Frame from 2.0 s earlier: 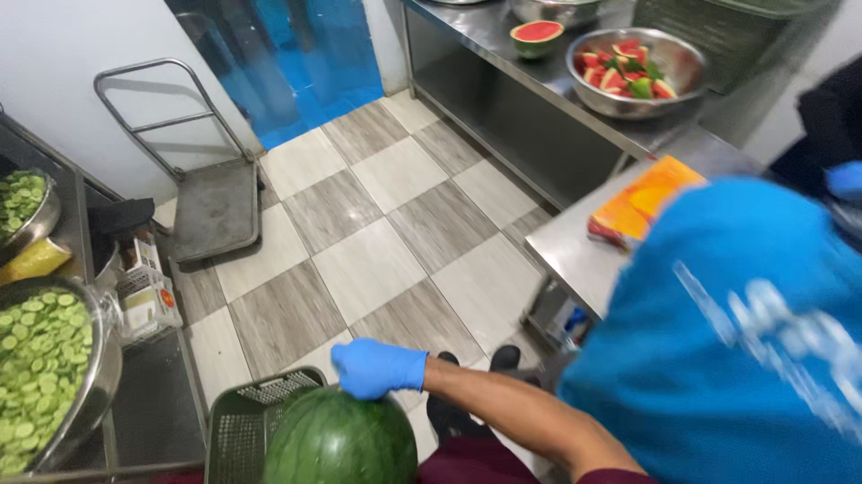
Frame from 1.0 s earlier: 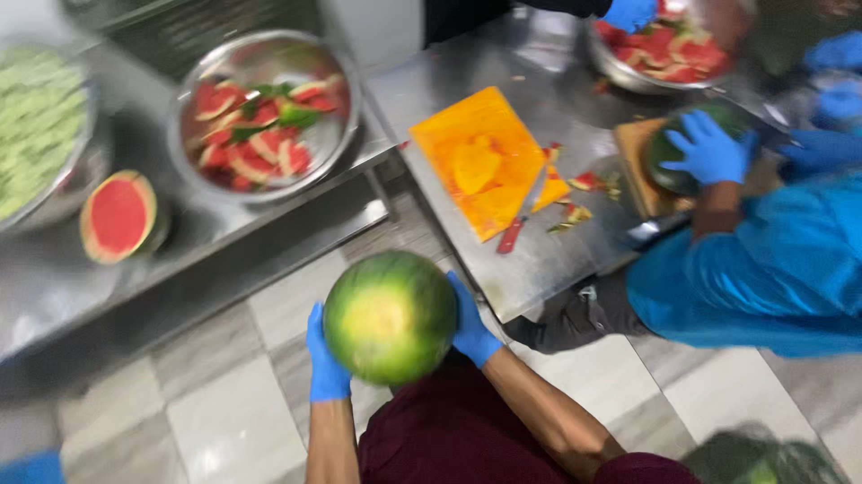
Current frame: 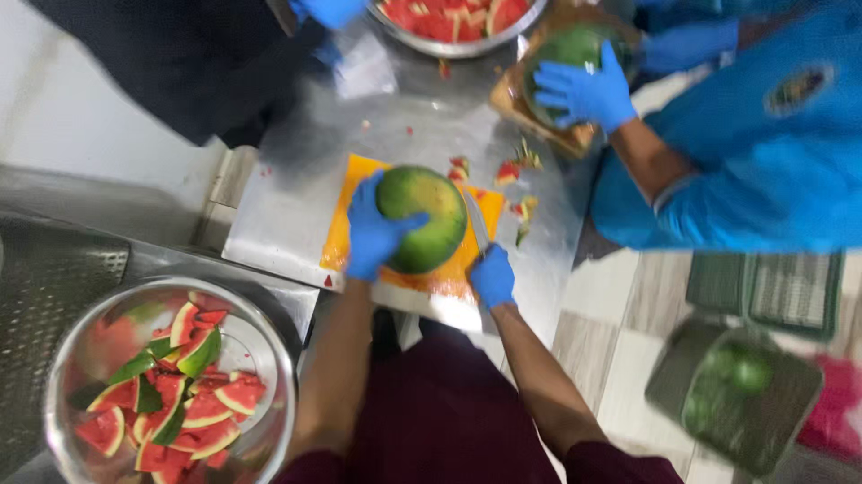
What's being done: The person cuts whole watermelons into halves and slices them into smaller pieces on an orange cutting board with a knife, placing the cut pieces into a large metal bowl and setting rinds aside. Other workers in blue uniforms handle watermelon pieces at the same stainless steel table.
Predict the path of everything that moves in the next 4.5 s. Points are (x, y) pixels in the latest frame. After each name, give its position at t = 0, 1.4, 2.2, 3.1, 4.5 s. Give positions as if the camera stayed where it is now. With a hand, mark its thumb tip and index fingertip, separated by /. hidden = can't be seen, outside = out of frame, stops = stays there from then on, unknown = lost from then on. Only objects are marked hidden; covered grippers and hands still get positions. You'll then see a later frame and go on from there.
whole green watermelon: (419, 219) (425, 224) (430, 225) (431, 226) (419, 200)
knife with red handle: (478, 229) (436, 256) (436, 241) (431, 239) hidden
left hand: (424, 216)/(382, 172) (420, 225)/(384, 183) (428, 234)/(392, 184) (426, 230)/(396, 186) (406, 165)/(403, 144)
right hand: (478, 242)/(487, 237) (438, 311)/(454, 309) (436, 305)/(450, 305) (437, 290)/(449, 274) (412, 300)/(419, 300)

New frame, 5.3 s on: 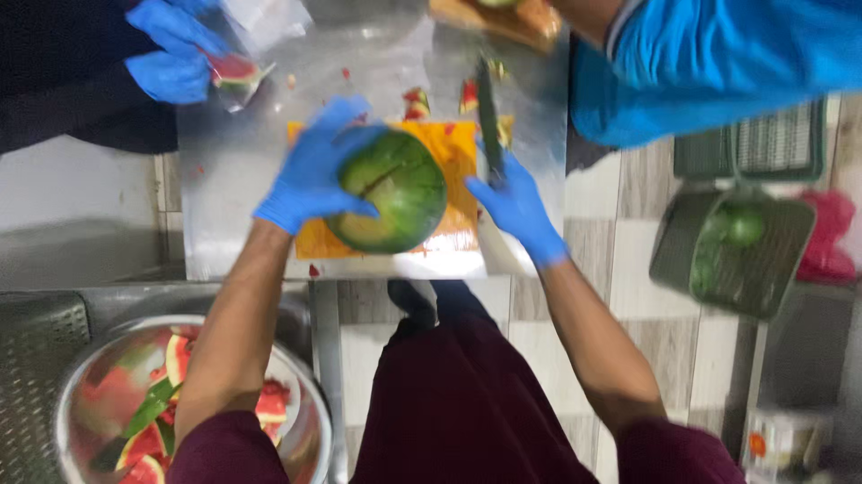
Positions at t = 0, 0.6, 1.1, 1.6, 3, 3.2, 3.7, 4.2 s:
knife with red handle: (490, 128) (444, 234) (426, 241) (467, 272) (433, 202) (428, 210) (523, 257) (360, 214)
round watermelon half: hidden hidden hidden (368, 197) (269, 422) outside outside outside
left hand: (375, 200)/(373, 132) (384, 154)/(350, 139) (375, 158)/(348, 141) (344, 204)/(307, 173) (360, 365)/(321, 331) (363, 414)/(317, 374) (370, 445)/(322, 377) (340, 433)/(309, 379)
right hand: (474, 200)/(483, 165) (456, 272)/(469, 264) (449, 286)/(462, 277) (475, 274)/(476, 261) (431, 199)/(423, 195) (428, 270)/(432, 269) (479, 332)/(489, 323) (387, 309)/(381, 301)

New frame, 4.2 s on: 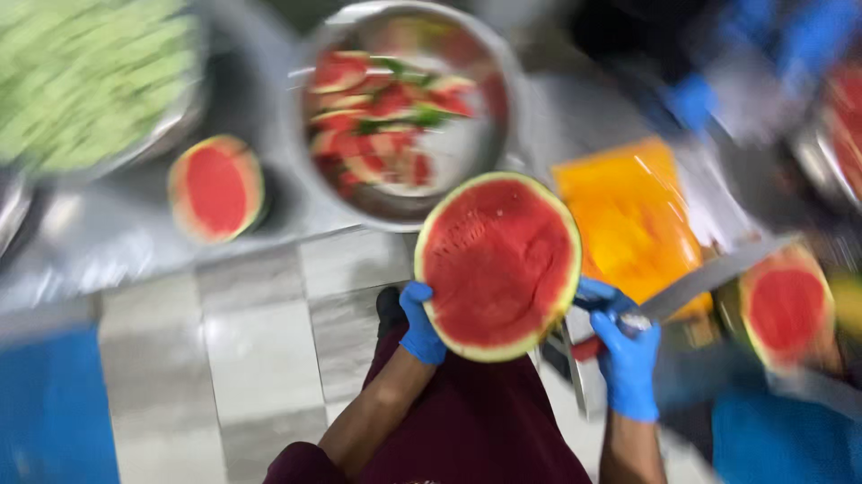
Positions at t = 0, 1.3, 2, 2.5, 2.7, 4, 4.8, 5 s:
knife with red handle: (680, 292) (554, 375) (681, 393) (610, 480) (638, 460) hidden (297, 148) (289, 146)
round watermelon half: (498, 265) (143, 283) (143, 283) (143, 283) (143, 283) (10, 235) (101, 253) (101, 253)
round watermelon half: (787, 307) (787, 307) (815, 375) (665, 339) (544, 311) outside outside outside
oval watermelon section: (218, 188) (218, 188) (218, 188) (218, 188) (218, 188) hidden (218, 199) (205, 202)
left hand: (424, 293)/(455, 254) (239, 200)/(212, 186) (755, 298)/(759, 302) (584, 249)/(603, 248) (480, 244)/(501, 234) outside (198, 237)/(209, 228) (178, 234)/(202, 208)
right hand: (577, 321)/(581, 314) (531, 386)/(541, 393) (670, 399)/(687, 400) (582, 392)/(613, 393) (531, 377)/(536, 390) (87, 224)/(92, 212) (287, 207)/(300, 182) (281, 207)/(286, 197)

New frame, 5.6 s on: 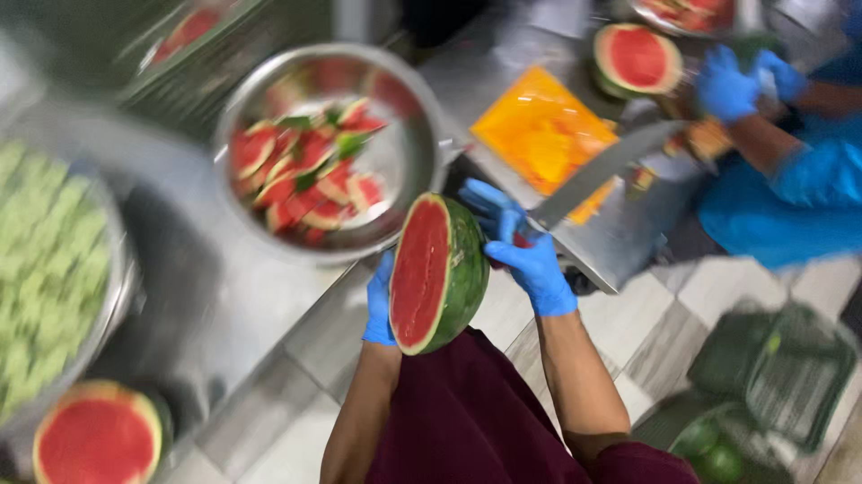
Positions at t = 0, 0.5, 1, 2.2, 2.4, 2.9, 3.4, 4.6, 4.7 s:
knife with red handle: (586, 181) (644, 184) (581, 174) (572, 185) (568, 195) (554, 195) (531, 196) (544, 200) (550, 202)
oval watermelon section: (435, 273) (557, 207) (534, 160) (604, 138) (602, 145) (599, 143) (597, 138) (586, 138) (586, 139)
left hand: (386, 251)/(427, 239) (474, 187)/(498, 206) (468, 119)/(486, 141) (567, 168)/(564, 126) (565, 176)/(563, 134) (565, 180)/(555, 132) (564, 180)/(557, 134) (552, 176)/(557, 137) (554, 175)/(554, 136)
right hand: (494, 246)/(507, 250) (600, 213)/(597, 208) (563, 178)/(552, 178) (563, 229)/(572, 227) (555, 237)/(563, 238) (541, 237)/(549, 244) (521, 227)/(531, 232) (538, 250)/(545, 253) (542, 248)/(550, 253)

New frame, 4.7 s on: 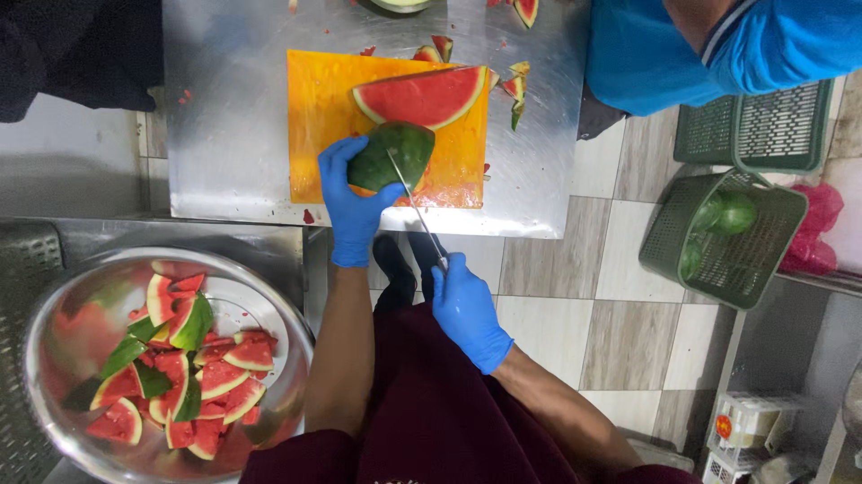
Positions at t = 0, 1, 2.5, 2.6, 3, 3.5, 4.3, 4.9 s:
knife with red handle: (418, 211) (383, 186) (426, 191) (416, 193) (413, 194) (391, 182) (388, 152) (379, 182)
oval watermelon section: (392, 157) (373, 163) hidden hidden hidden hidden hidden hidden
long watermelon wedge: hidden hidden (371, 187) (372, 187) (376, 190) (369, 194) (340, 153) (347, 166)
left hand: (399, 184)/(362, 142) (392, 190)/(339, 172) (316, 209)/(320, 188) (319, 211)/(322, 189) (324, 218)/(328, 196) (311, 215)/(319, 192) (336, 194)/(304, 127) (355, 198)/(316, 156)
right hand: (443, 278)/(455, 274) (415, 221)/(428, 217) (460, 238)/(467, 227) (446, 238)/(455, 232) (428, 236)/(437, 229) (421, 224)/(432, 214) (414, 221)/(423, 215) (392, 228)/(405, 222)

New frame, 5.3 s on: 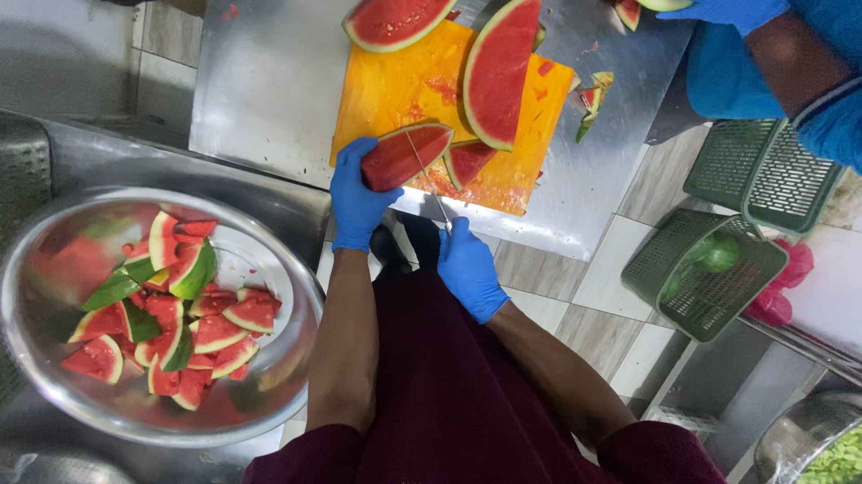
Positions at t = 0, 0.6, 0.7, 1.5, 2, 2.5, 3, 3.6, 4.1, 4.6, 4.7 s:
knife with red handle: (431, 186) (434, 187) (451, 200) (436, 173) (422, 177) (421, 173) (422, 174) (414, 166) (556, 260) (552, 170) (547, 172)
blocky watermelon chunk: hidden (290, 168) (276, 161) (276, 150) stops
triangular watermelon piece: hidden (424, 139) (424, 139) (405, 146) (409, 146) (408, 145) (409, 145) (405, 149) (403, 129) (402, 134) (456, 13)
left hand: (401, 190)/(373, 143) (323, 167)/(264, 172) (311, 160)/(245, 176) (423, 163)/(391, 130) (406, 153)/(390, 132) (412, 159)/(386, 131) (413, 172)/(389, 143) (408, 167)/(382, 144) (432, 146)/(377, 129) (438, 149)/(411, 124) (491, 48)/outside
right hand: (434, 223)/(447, 219) (452, 219)/(463, 212) (470, 234)/(474, 216) (447, 229)/(457, 217) (429, 222)/(439, 209) (436, 227)/(445, 220) (430, 221)/(441, 216) (426, 206)/(440, 199) (550, 283)/(560, 285) (558, 218)/(567, 211) (557, 207)/(565, 201)

